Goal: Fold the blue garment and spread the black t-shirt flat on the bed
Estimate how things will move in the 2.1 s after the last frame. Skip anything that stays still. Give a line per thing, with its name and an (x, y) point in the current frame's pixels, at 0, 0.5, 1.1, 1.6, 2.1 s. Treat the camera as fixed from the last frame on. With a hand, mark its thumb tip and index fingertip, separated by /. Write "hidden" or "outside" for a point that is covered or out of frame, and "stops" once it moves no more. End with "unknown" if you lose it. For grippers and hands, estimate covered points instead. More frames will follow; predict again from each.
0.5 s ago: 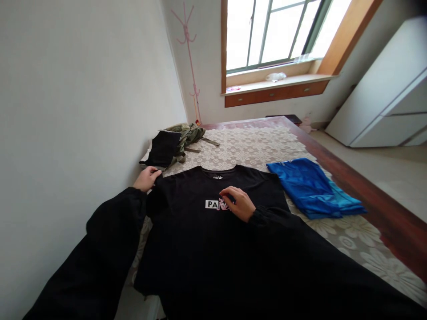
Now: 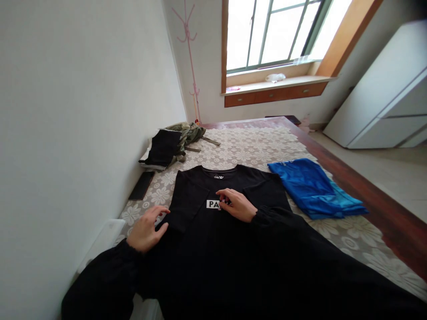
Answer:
left hand: (166, 220)/(170, 212) (159, 225)/(169, 222) (166, 223)/(171, 222) (190, 193)/(188, 181) (190, 184)/(187, 175)
right hand: (220, 202)/(216, 195) (173, 174)/(180, 175) (173, 174)/(175, 171) (249, 185)/(244, 180) (264, 182)/(261, 181)

